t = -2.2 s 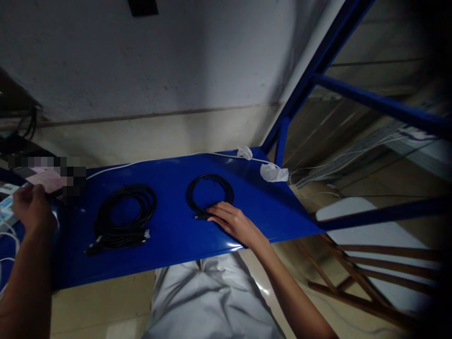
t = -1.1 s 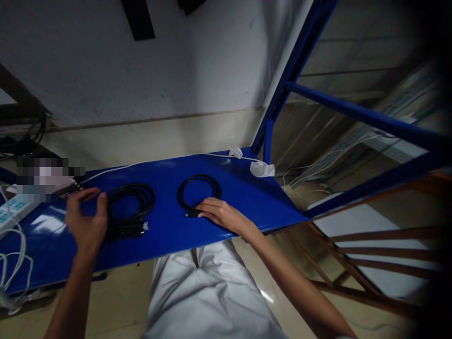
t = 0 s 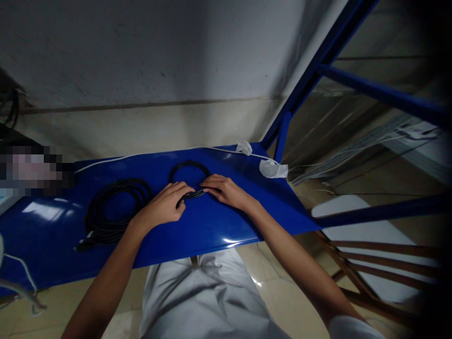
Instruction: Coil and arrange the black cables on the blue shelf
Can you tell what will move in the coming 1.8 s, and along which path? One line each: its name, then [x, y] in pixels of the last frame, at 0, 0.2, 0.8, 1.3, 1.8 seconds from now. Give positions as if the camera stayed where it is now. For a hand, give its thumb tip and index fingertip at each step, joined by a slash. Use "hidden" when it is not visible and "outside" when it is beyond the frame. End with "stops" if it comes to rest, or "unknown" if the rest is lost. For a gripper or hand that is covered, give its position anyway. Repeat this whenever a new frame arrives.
left hand: [187, 201]/[198, 193] [194, 199]/[195, 195] [193, 186]/[196, 181] [195, 189]/[201, 185] [198, 193]/[198, 184]
right hand: [206, 191]/[198, 187] [206, 191]/[199, 186] [199, 198]/[196, 200] stops

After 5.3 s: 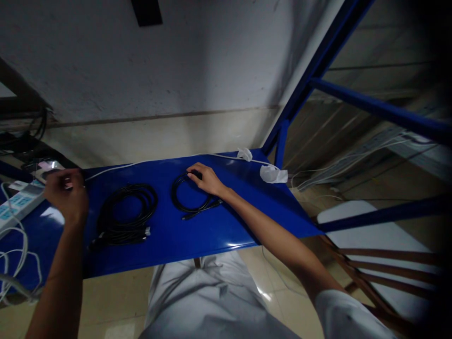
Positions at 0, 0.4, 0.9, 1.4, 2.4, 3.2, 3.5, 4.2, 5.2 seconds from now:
left hand: [79, 174]/[79, 175] [185, 181]/[185, 172] [184, 183]/[188, 180] [183, 182]/[190, 178] [189, 174]/[189, 174] [186, 173]/[188, 170] [188, 177]/[190, 173] [190, 177]/[187, 177] [191, 180]/[190, 181]

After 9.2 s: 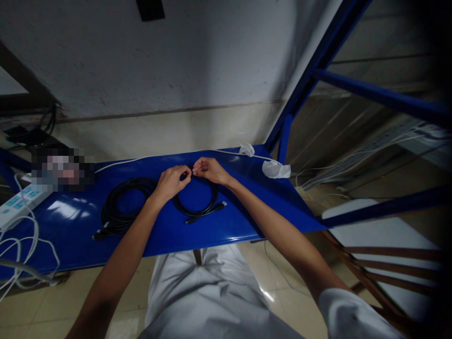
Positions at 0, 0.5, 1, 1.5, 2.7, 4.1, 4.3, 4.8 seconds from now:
small coiled black cable: [196, 195] [196, 196] [195, 196] [196, 198] [131, 202] hidden hidden hidden
stack of coiled black cables: [130, 206] [130, 206] [130, 206] [130, 206] [130, 206] [208, 188] stops
left hand: [189, 175]/[192, 175] [194, 177]/[193, 176] [193, 176]/[192, 178] [193, 179]/[193, 179] [140, 180]/[139, 179] [99, 185]/[100, 181] [120, 182]/[120, 179] [180, 174]/[185, 171]
right hand: [194, 174]/[195, 168] [192, 173]/[195, 167] [194, 173]/[193, 169] [204, 226]/[195, 219] [118, 232]/[127, 214] [210, 209]/[206, 195] [210, 208]/[205, 195] [226, 191]/[232, 167]

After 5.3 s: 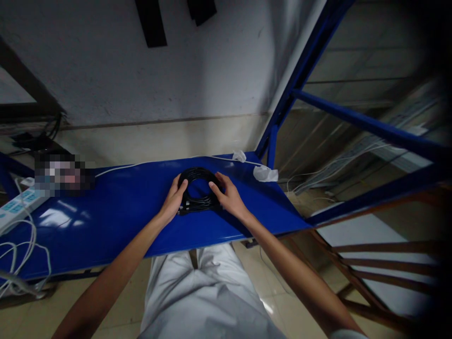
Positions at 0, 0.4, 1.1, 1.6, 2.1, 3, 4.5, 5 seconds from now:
left hand: [185, 182]/[185, 171] [176, 169]/[176, 165] [152, 168]/[160, 168] stops
right hand: [211, 183]/[214, 173] [218, 153]/[218, 160] [232, 149]/[228, 158] stops

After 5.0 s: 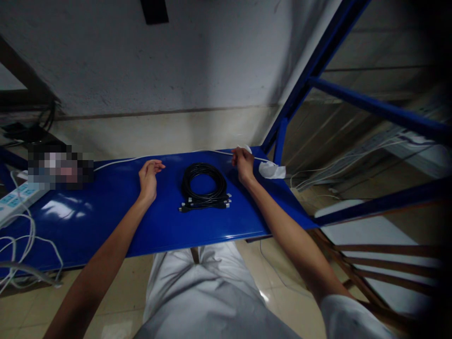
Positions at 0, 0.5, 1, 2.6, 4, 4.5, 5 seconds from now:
left hand: [154, 162]/[160, 163] [154, 162]/[160, 162] [154, 162]/[161, 163] [142, 160]/[149, 157] [150, 160]/[158, 159] [151, 159]/[159, 160] [154, 160]/[160, 161]
right hand: [237, 144]/[232, 152] [237, 143]/[232, 153] [237, 144]/[232, 153] [237, 145]/[231, 152] [232, 149]/[227, 155] [230, 151]/[225, 156] [200, 211]/[201, 194]

